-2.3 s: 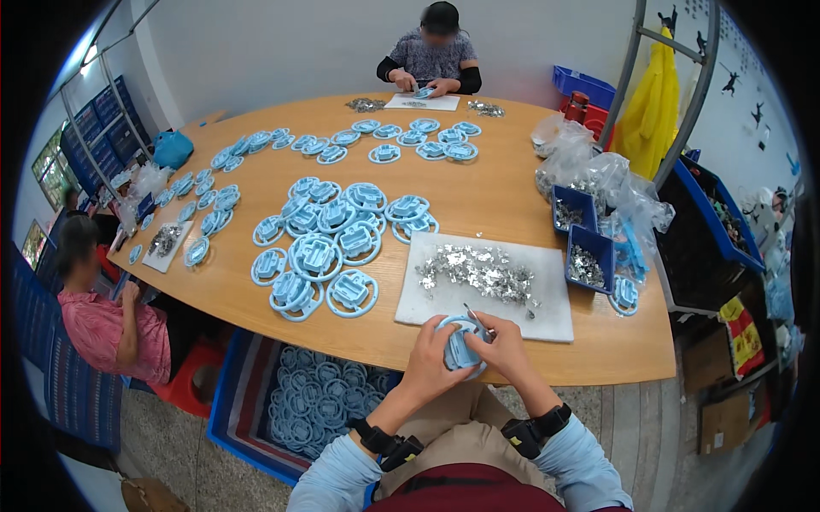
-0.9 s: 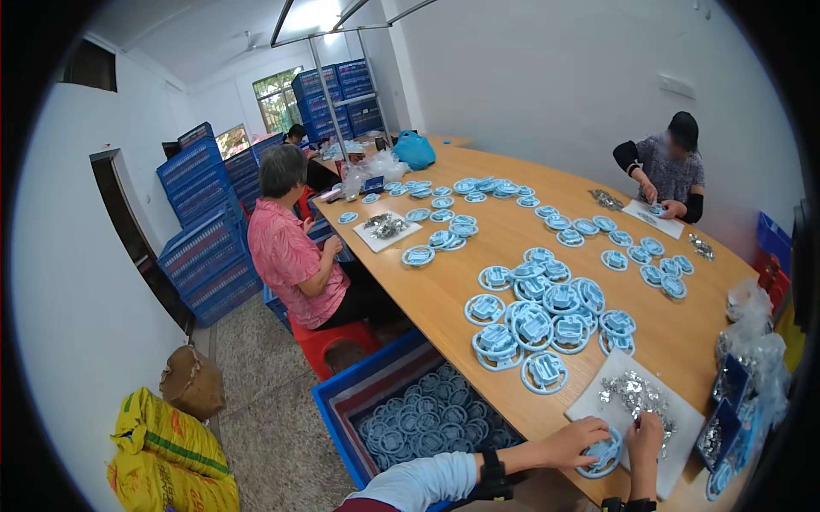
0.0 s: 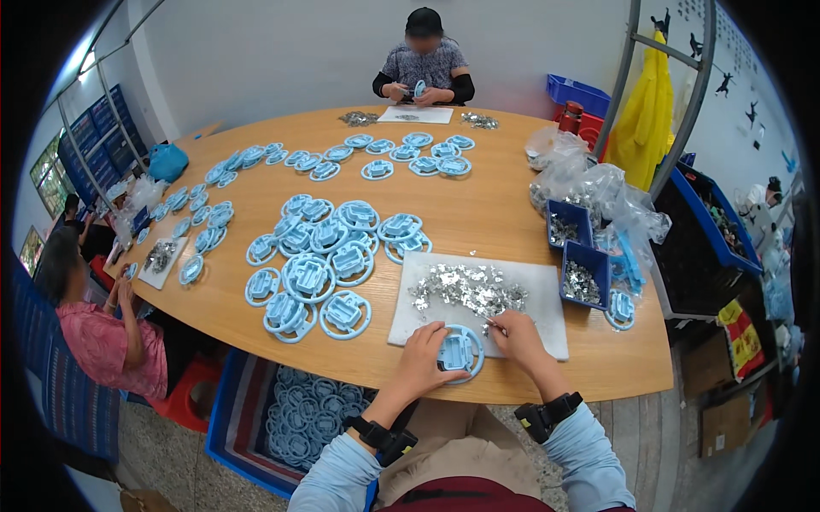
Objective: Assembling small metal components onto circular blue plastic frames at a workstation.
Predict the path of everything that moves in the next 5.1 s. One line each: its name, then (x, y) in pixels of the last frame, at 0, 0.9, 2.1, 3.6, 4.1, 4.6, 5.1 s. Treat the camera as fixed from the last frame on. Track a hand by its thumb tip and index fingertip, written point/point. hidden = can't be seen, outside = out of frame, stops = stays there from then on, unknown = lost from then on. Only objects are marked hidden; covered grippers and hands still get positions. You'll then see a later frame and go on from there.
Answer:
light blue circular plastic frame: (457, 353) (455, 354) (453, 351) (458, 361) (460, 376) (454, 352) (459, 356)
thin metal hand tool: (495, 326) (446, 330) hidden (483, 339) (484, 354) (537, 308) (524, 287)
left hand: (464, 373)/(449, 330) (462, 372)/(449, 331) (458, 366)/(447, 330) (465, 378)/(449, 340) (451, 364)/(455, 365) (454, 343)/(448, 337) (455, 341)/(449, 328)
right hand: (493, 329)/(490, 324) (458, 340)/(457, 335) (462, 354)/(460, 326) (478, 353)/(476, 337) (482, 368)/(479, 349) (529, 313)/(527, 306) (526, 297)/(527, 296)

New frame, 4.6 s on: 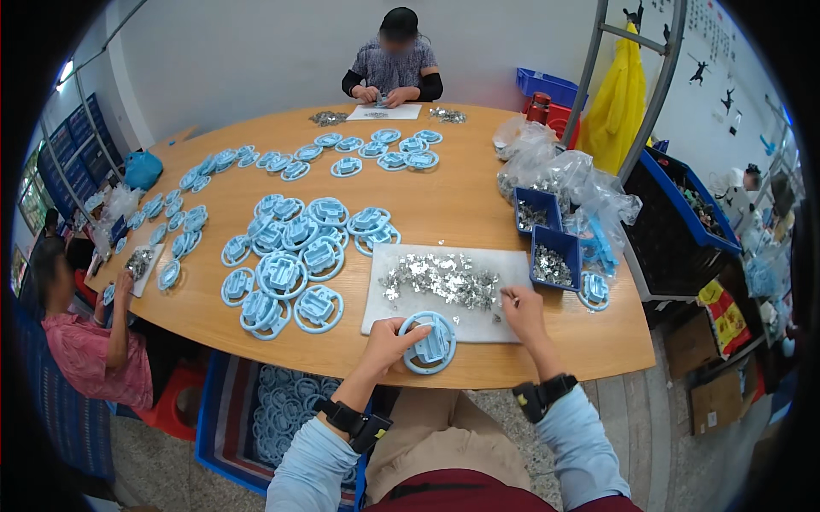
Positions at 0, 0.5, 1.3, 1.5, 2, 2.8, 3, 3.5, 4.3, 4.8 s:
light blue circular plastic frame: (428, 342) (432, 345) (435, 346) (433, 346) (431, 356) (307, 412) hidden hidden hidden hidden
light blue circular plastic frame: (318, 308) (318, 308) (318, 308) (318, 308) (318, 308) (318, 308) (326, 322) (333, 331) (398, 345) (417, 341)
thin metal hand tool: (510, 294) (495, 275) (436, 321) (426, 332) (453, 312) (338, 334) (349, 332) (377, 326) (423, 315) (430, 324)
left hand: (427, 333)/(422, 328) (428, 330)/(421, 318) (440, 359)/(424, 323) (441, 361)/(426, 325) (441, 369)/(421, 334) (302, 405)/(300, 401) (313, 373)/(285, 356) (346, 348)/(322, 315) (406, 363)/(390, 323) (414, 339)/(404, 316)
right hand: (501, 300)/(500, 294) (498, 284)/(499, 284) (440, 335)/(438, 327) (436, 339)/(433, 332) (434, 343)/(432, 324) (343, 340)/(343, 327) (351, 345)/(350, 336) (410, 310)/(416, 311) (434, 318)/(431, 313) (425, 324)/(427, 321)

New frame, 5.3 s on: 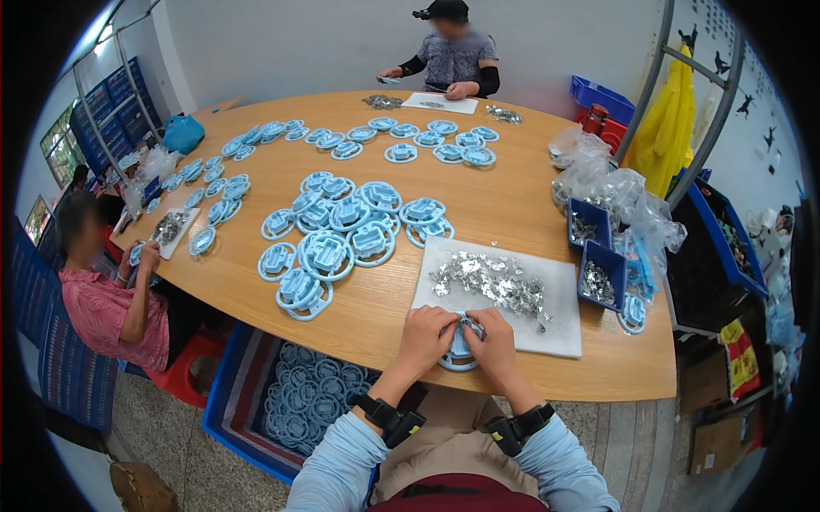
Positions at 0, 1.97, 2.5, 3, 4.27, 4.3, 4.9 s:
light blue circular plastic frame: (459, 342) (467, 341) (470, 342) (468, 341) (477, 332) (477, 333) (472, 348)
thin metal hand tool: (471, 326) (510, 320) (476, 314) hidden hidden hidden (499, 328)
left hand: (454, 326)/(455, 319) (472, 378)/(482, 377) (473, 363)/(468, 318) (478, 357)/(468, 318) (472, 351)/(464, 316) (472, 350)/(464, 316) (474, 344)/(463, 326)
right hand: (468, 329)/(470, 321) (504, 325)/(504, 320) (475, 323)/(479, 320) (471, 329)/(474, 324) (477, 352)/(474, 324) (477, 352)/(475, 325) (493, 338)/(487, 323)

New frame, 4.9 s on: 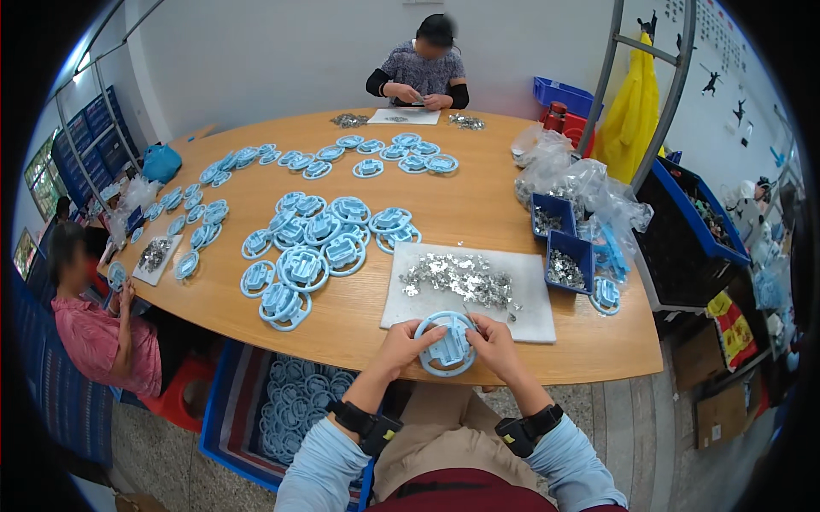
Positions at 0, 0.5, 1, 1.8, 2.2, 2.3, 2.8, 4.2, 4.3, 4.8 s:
thin metal hand tool: (471, 323) (491, 306) (508, 291) (505, 285) (507, 266) (500, 268) hidden (454, 322) (445, 324) (460, 309)
left hand: (447, 338)/(436, 324) (445, 325)/(443, 324) (443, 326)/(432, 314) (455, 329)/(450, 323) (463, 321)/(459, 312) (469, 311)/(466, 298) (476, 301)/(476, 296) (453, 360)/(440, 320) stops
right hand: (466, 333)/(460, 319) (482, 321)/(477, 311) (509, 295)/(511, 294) (514, 294)/(515, 292) (501, 286)/(505, 289) (496, 286)/(499, 291) (483, 287)/(483, 294) (455, 330)/(454, 323) (454, 332)/(455, 326) (456, 328)/(457, 310)

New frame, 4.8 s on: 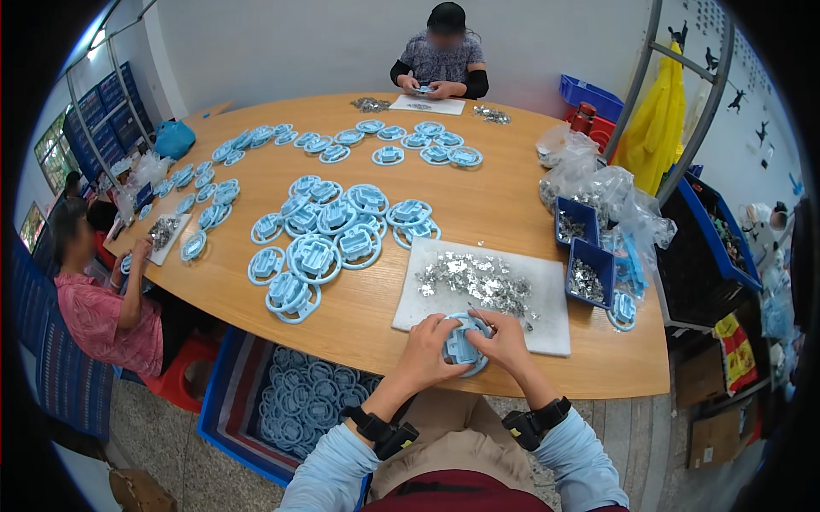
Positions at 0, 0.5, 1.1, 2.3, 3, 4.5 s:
light blue circular plastic frame: (464, 344) (407, 384) hidden hidden hidden hidden
light blue circular plastic frame: (287, 293) (287, 293) (287, 293) (310, 285) (462, 341) (460, 343)
thin metal hand tool: (477, 314) (421, 357) (405, 375) (408, 285) (472, 315) (453, 331)
left hand: (466, 364)/(457, 323) (405, 373)/(413, 368) (276, 322)/(271, 327) (283, 283)/(287, 285) (447, 307)/(448, 294) (462, 363)/(454, 326)
right hand: (470, 334)/(472, 314) (415, 377)/(414, 349) (400, 387)/(400, 378) (417, 293)/(422, 295) (481, 324)/(479, 313) (467, 335)/(460, 326)

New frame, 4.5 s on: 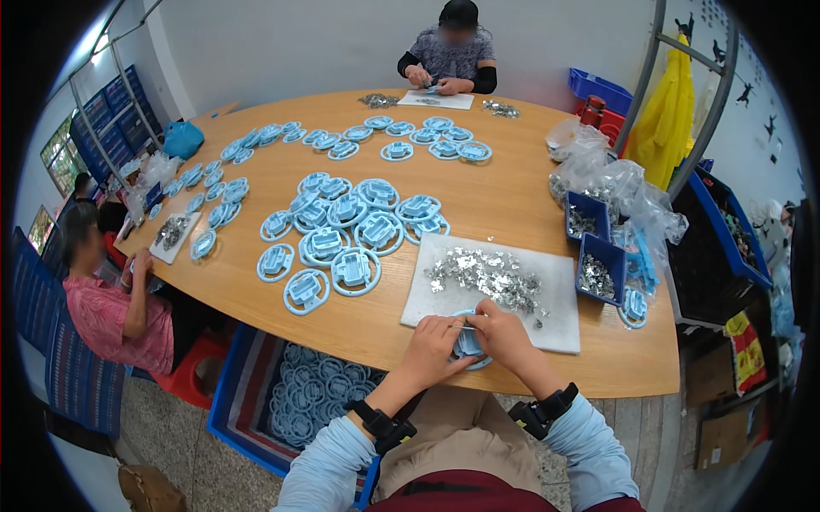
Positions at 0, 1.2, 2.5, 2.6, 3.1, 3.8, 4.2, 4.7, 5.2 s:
thin metal hand tool: (463, 326) (471, 329) hidden hidden (483, 319) (491, 309) (478, 295) (497, 298) (496, 310)
left hand: (472, 359)/(464, 321) (474, 358)/(467, 325) (473, 353)/(463, 318) (473, 354)/(463, 319) (478, 372)/(471, 330) (441, 335)/(445, 334) (473, 383)/(481, 383) (467, 357)/(453, 317) (471, 354)/(462, 313)
right hand: (476, 331)/(469, 321) (475, 331)/(473, 318) (483, 354)/(476, 328) (482, 354)/(475, 328) (480, 341)/(482, 317) (490, 322)/(488, 314) (494, 305)/(496, 305) (502, 306)/(501, 306) (491, 318)/(490, 314)

